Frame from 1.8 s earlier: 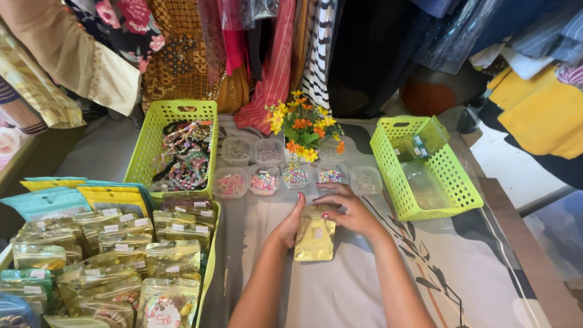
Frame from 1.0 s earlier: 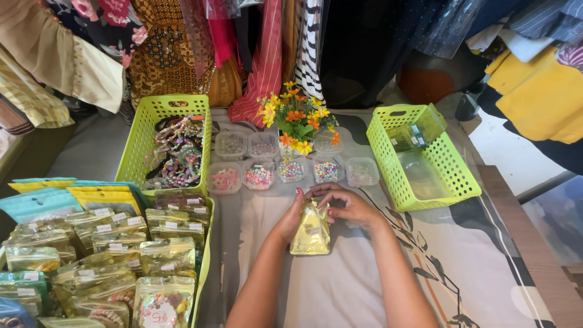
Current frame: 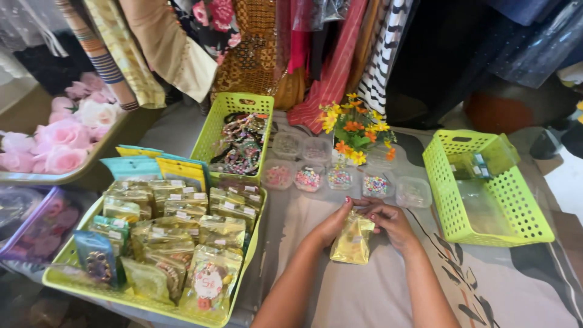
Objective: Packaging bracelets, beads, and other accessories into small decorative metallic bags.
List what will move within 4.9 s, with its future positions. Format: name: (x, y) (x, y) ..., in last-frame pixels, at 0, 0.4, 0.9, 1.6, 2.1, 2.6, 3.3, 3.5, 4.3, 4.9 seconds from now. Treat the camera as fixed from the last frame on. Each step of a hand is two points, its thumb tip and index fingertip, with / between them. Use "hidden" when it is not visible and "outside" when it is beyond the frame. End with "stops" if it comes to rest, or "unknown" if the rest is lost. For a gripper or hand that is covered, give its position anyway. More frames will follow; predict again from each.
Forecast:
wide gold foil pouch: (353, 240) (353, 242) (355, 241) (356, 241) (350, 240) (347, 239) (348, 238) (350, 238) (348, 237) (357, 213)
multicolored bead bracelet: hidden hidden hidden (252, 117) (344, 148) (351, 201) (352, 206) (354, 204) (351, 208) (357, 205)
left hand: (346, 198)/(370, 205) (316, 167)/(326, 170) (235, 135)/(228, 131) (248, 117)/(247, 119) (336, 142)/(343, 153) (349, 197)/(350, 205) (345, 200)/(346, 210) (347, 199)/(347, 203) (346, 210)/(346, 200) (372, 230)/(337, 185)

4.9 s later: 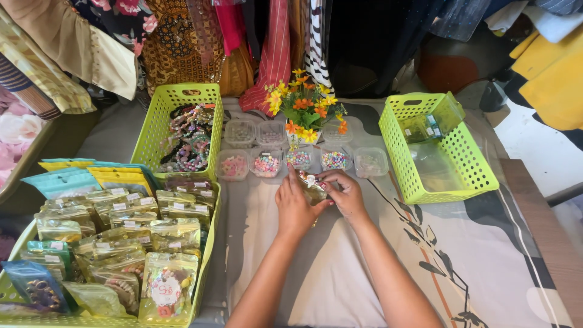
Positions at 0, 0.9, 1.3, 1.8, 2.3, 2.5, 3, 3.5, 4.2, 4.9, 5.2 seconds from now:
wide gold foil pouch: (313, 191) (314, 191) (316, 192) (317, 203) (321, 204) (321, 205) (326, 202) (331, 209) (331, 206) (317, 170) (293, 189)
multicolored bead bracelet: (312, 183) (315, 187) (316, 189) (318, 196) (321, 197) (322, 198) (327, 195) (333, 205) (332, 201) (315, 176) (293, 192)
left hand: (331, 205)/(289, 167) (320, 204)/(298, 167) (324, 207)/(301, 168) (313, 190)/(310, 187) (308, 186)/(318, 190) (311, 189)/(320, 191) (315, 189)/(323, 189) (324, 196)/(330, 198) (321, 192)/(328, 192) (297, 200)/(299, 164) (273, 180)/(280, 159)
right hand: (321, 185)/(322, 185) (323, 184)/(320, 178) (323, 183)/(323, 182) (324, 185)/(322, 182) (327, 187)/(327, 187) (327, 191)/(328, 192) (335, 197)/(334, 185) (344, 208)/(343, 201) (342, 202)/(338, 196) (341, 186)/(332, 184) (311, 215)/(300, 208)

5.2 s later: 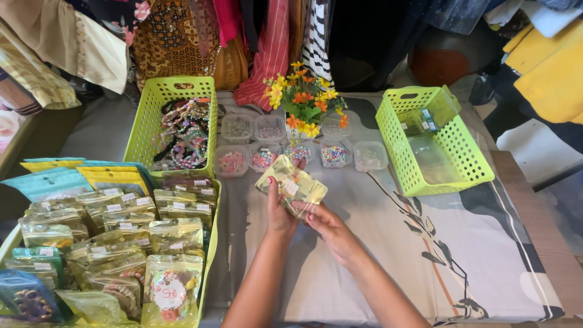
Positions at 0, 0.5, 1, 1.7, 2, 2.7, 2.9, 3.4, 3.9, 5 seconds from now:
wide gold foil pouch: (291, 187) (296, 192) (302, 193) (307, 194) (310, 196) (308, 194) (308, 195) (308, 193) (305, 180) (317, 204)
multicolored bead bracelet: (291, 190) (298, 197) (301, 194) (306, 194) (307, 196) (304, 189) (306, 188) (305, 185) (295, 177) (317, 209)
left hand: (272, 178)/(277, 156) (260, 178)/(296, 165) (265, 178)/(299, 163) (271, 178)/(310, 169) (272, 180)/(309, 167) (271, 181)/(306, 168) (301, 186)/(316, 167) (299, 186)/(312, 166) (292, 182)/(301, 169) (312, 187)/(311, 185)
right hand: (311, 213)/(298, 205) (317, 230)/(308, 207) (311, 233)/(306, 216) (323, 231)/(316, 216) (320, 236)/(316, 221) (320, 240)/(306, 210) (319, 239)/(307, 211) (321, 237)/(315, 216) (318, 200)/(317, 185) (325, 190)/(324, 172)

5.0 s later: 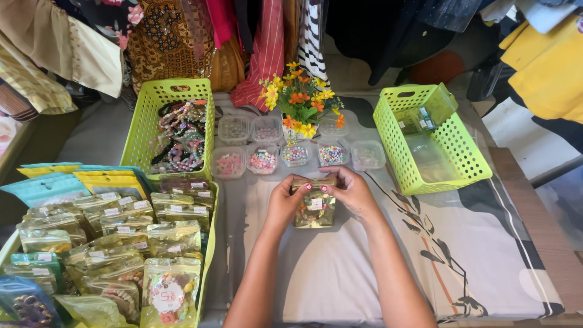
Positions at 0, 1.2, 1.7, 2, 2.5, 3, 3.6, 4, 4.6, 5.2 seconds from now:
wide gold foil pouch: (314, 204) (316, 198) (295, 228) (158, 269) (102, 307) (100, 320) (90, 307) stops
multicolored bead bracelet: (314, 209) (315, 204) (289, 239) hidden hidden hidden hidden hidden hidden hidden
left hand: (310, 186)/(308, 185) (306, 182)/(305, 175) (274, 215)/(272, 207) (109, 274)/(101, 264) (56, 311)/(56, 306) outside/(65, 326) (219, 282)/(232, 270) (308, 195)/(312, 190) (319, 201)/(322, 197) (322, 202)/(324, 198)
right hand: (322, 190)/(321, 171) (328, 182)/(331, 172) (335, 172)/(323, 173) (336, 173)/(323, 175) (334, 174)/(321, 177) (331, 177)/(320, 179) (331, 179)/(322, 180) (341, 175)/(332, 176) (411, 130)/(423, 113) (413, 137)/(425, 127)

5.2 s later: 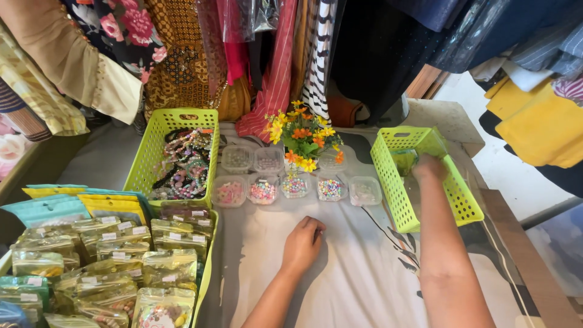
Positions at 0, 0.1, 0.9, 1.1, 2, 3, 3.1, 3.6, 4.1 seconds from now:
narrow gold foil pouch: (407, 161) (407, 162) (415, 136) (352, 196) (303, 258) (309, 264) (309, 264) (312, 260) (308, 258)
left hand: (318, 234)/(321, 229) (319, 234)/(321, 229) (320, 234)/(322, 229) (306, 216)/(299, 204) (297, 236)/(326, 235) (300, 223)/(319, 231) (303, 223)/(321, 227) (297, 218)/(328, 231) (296, 217)/(321, 222)
right hand: (408, 172)/(419, 162) (409, 168)/(416, 160) (430, 143)/(435, 145) (370, 201)/(368, 204) (317, 244)/(320, 241) (325, 247)/(321, 243) (324, 248)/(322, 245) (322, 236)/(328, 238) (325, 234)/(323, 238)

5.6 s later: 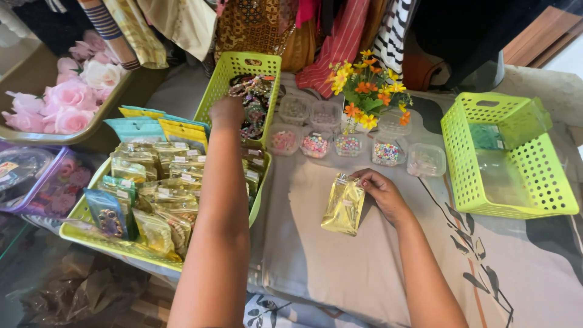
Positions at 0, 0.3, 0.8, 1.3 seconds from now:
pink bead bracelet: hidden hidden (243, 88) (349, 148)
left hand: (236, 108)/(235, 105) (239, 112)/(237, 110) (240, 85)/(244, 87) (341, 132)/(351, 128)

